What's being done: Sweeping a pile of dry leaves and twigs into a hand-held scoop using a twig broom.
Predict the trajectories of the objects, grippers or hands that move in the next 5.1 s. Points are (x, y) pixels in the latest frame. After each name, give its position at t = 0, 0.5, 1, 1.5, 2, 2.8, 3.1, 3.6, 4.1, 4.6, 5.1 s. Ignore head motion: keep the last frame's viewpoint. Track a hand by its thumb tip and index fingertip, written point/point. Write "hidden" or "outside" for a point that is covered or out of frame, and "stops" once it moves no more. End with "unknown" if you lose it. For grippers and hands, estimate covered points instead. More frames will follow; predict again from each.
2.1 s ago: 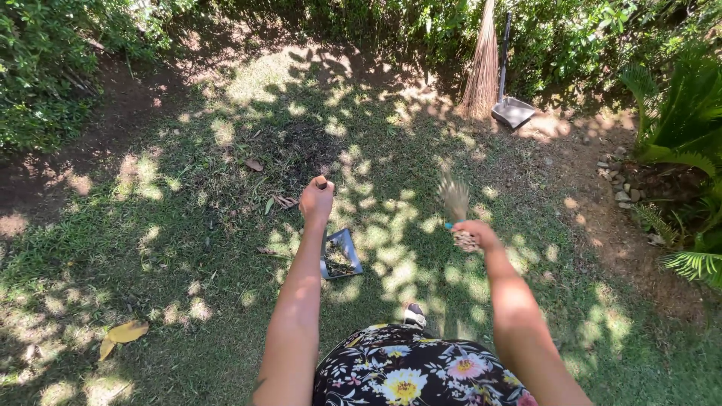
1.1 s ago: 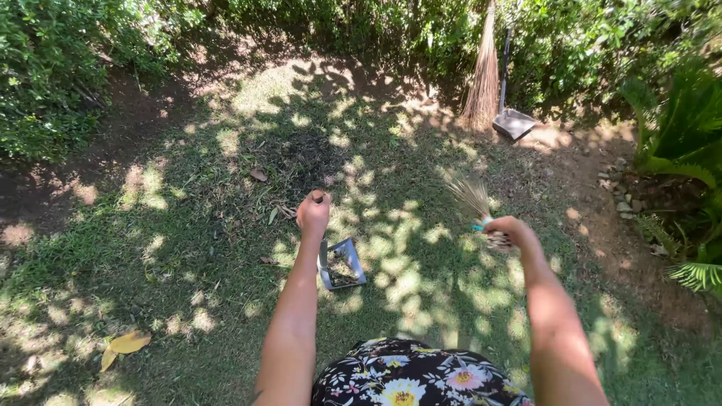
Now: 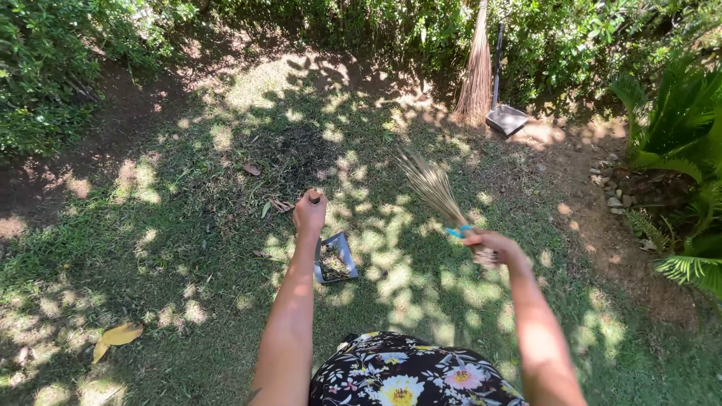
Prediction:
twig broom with teal binding: (447, 209) (391, 248) (455, 190) (421, 241) (418, 219) (384, 246) (424, 221) (421, 239) (424, 229) (440, 232) (409, 263)
gray long-handled dustpan: (334, 258) (331, 255) (325, 254) (315, 268) (314, 264) (312, 273) (315, 274) (316, 280) (318, 274) (318, 277) (323, 274)
left hand: (323, 197)/(320, 201) (317, 199)/(313, 204) (283, 194)/(281, 199) (286, 206)/(285, 209) (285, 203)/(285, 207) (292, 219)/(288, 228) (290, 219)/(287, 224) (297, 223)/(293, 228) (302, 216)/(298, 222) (309, 221)/(305, 229) (314, 220)/(310, 227)
right hand: (460, 238)/(458, 235) (414, 267)/(411, 265) (478, 234)/(473, 220) (427, 243)/(424, 249) (469, 234)/(457, 225) (412, 259)/(409, 259) (474, 242)/(460, 226) (421, 251)/(427, 247) (470, 250)/(458, 230) (427, 252)/(438, 249) (445, 281)/(439, 270)

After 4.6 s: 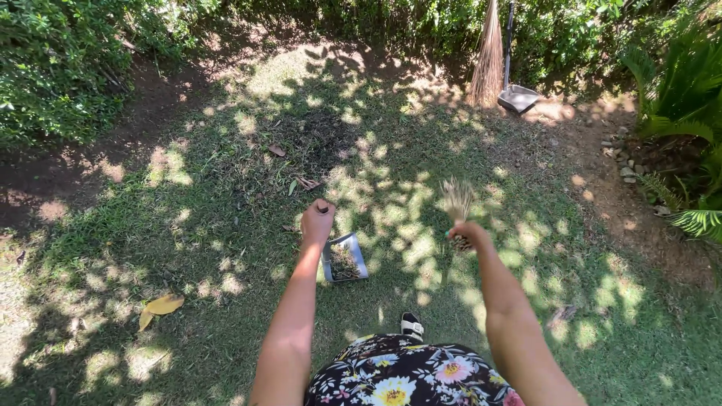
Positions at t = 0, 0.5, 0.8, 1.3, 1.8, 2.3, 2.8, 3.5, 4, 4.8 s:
twig broom with teal binding: (459, 214) (431, 243) (469, 236) (487, 260) (481, 258) (506, 248) (450, 265) (493, 259) (469, 274) (508, 286)
gray long-handled dustpan: (343, 258) (348, 255) (353, 260) (374, 268) (363, 259) (364, 259) (360, 258) (361, 256) (362, 253) (410, 262)
left hand: (332, 205)/(328, 212) (337, 203)/(333, 210) (353, 201)/(346, 204) (369, 217)/(366, 215) (365, 206)/(363, 208) (357, 210)/(350, 218) (356, 209)/(352, 215) (356, 207)/(350, 216) (358, 196)/(352, 202) (411, 211)/(404, 214)
right hand: (447, 234)/(458, 232) (468, 258)/(461, 250) (519, 263)/(508, 251) (475, 271)/(477, 272) (532, 282)/(517, 272) (496, 261)/(499, 268) (499, 292)/(485, 286) (485, 268)/(483, 273) (531, 304)/(514, 293) (496, 297)/(496, 297)

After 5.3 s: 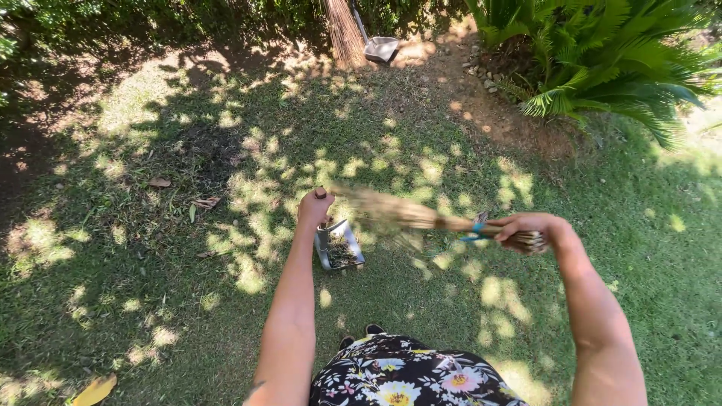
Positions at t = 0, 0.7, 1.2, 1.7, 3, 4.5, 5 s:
twig broom with teal binding: (438, 221) (428, 234) (443, 207) (431, 236) (472, 221) (458, 240) (495, 195)
gray long-handled dustpan: (337, 245) (341, 242) (337, 241) (345, 244) (352, 240) (357, 235) (356, 234)
left hand: (332, 197)/(330, 201) (327, 200)/(324, 207) (328, 196)/(323, 203) (337, 198)/(331, 204) (351, 185)/(344, 190) (364, 183)/(358, 186) (358, 181)/(355, 190)
right hand: (497, 238)/(483, 229) (438, 245)/(441, 244) (491, 230)/(476, 220) (437, 254)/(438, 256) (467, 238)/(468, 241) (482, 251)/(472, 251) (518, 214)/(516, 210)

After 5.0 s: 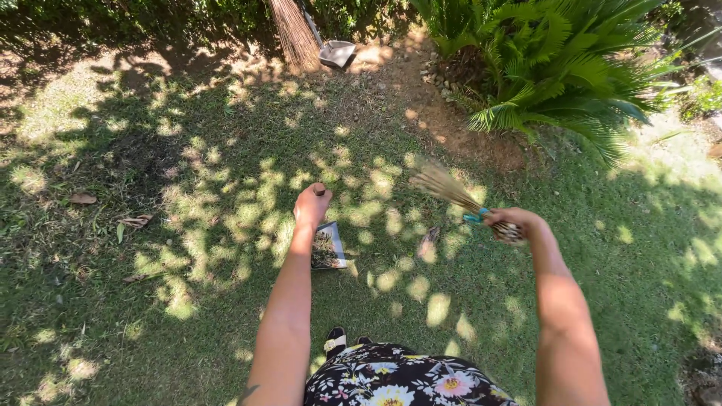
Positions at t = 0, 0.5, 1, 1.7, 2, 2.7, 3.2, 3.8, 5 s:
twig broom with teal binding: (464, 202) (417, 255) (461, 213) (425, 247) (446, 203) (405, 222) (433, 191) (400, 233) (410, 221)
left hand: (328, 192)/(325, 201) (333, 191)/(327, 196) (337, 189)/(334, 197) (322, 187)/(320, 192) (311, 171)/(310, 178) (309, 181)/(307, 185) (301, 178)/(300, 182) (314, 179)/(311, 180) (320, 179)/(319, 184)
right hand: (486, 221)/(484, 216) (435, 261)/(434, 261) (487, 229)/(481, 233) (473, 260)/(460, 251) (493, 227)/(481, 216) (416, 232)/(417, 232) (472, 214)/(467, 200) (418, 245)/(416, 243) (453, 236)/(442, 229)

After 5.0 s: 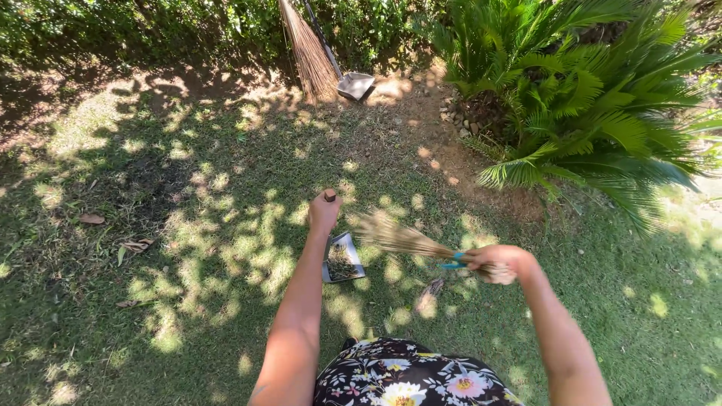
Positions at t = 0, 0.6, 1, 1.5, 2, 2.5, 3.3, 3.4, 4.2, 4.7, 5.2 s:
twig broom with teal binding: (426, 247) (452, 230) (423, 252) (479, 212) (425, 249) (454, 215) (420, 234) (423, 228) (448, 229) (482, 217) (447, 229)
gray long-handled dustpan: (342, 258) (344, 264) (347, 258) (352, 264) (354, 267) (351, 251) (358, 229) (359, 226) (375, 229) (374, 225) (377, 232)
left hand: (340, 198)/(339, 202) (348, 203)/(345, 204) (351, 196)/(350, 199) (348, 198)/(346, 203) (348, 205)/(346, 211) (332, 171)/(332, 177) (347, 178)/(344, 184) (346, 175)/(344, 182) (375, 168)/(372, 166) (376, 160)/(375, 163) (383, 167)/(380, 171)
right hand: (470, 266)/(459, 258) (444, 250)/(448, 248) (450, 270)/(446, 268) (501, 235)/(496, 230) (442, 260)/(440, 260) (510, 242)/(491, 226) (434, 243)/(435, 247) (454, 240)/(447, 241) (457, 241)/(454, 240) (523, 250)/(504, 237) (458, 242)/(458, 244)

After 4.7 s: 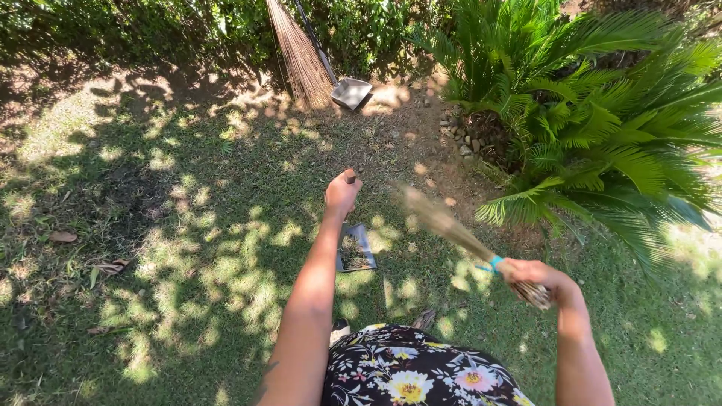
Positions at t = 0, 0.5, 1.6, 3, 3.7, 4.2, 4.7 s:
twig broom with teal binding: (468, 242) (434, 247) (424, 237) (415, 225) (463, 172) (413, 210) (463, 159)
gray long-handled dustpan: (355, 249) (357, 257) (359, 249) (334, 210) (327, 204) stops
left hand: (358, 181)/(357, 184) (365, 189)/(363, 192) (363, 188)/(359, 194) (325, 151)/(319, 154) (323, 143)/(321, 144) (327, 139)/(324, 147) (331, 139)/(329, 143)
right hand: (508, 281)/(491, 264) (444, 262)/(445, 263) (441, 250)/(441, 252) (429, 242)/(426, 240) (455, 195)/(459, 196) (443, 232)/(443, 222) (463, 185)/(465, 182)

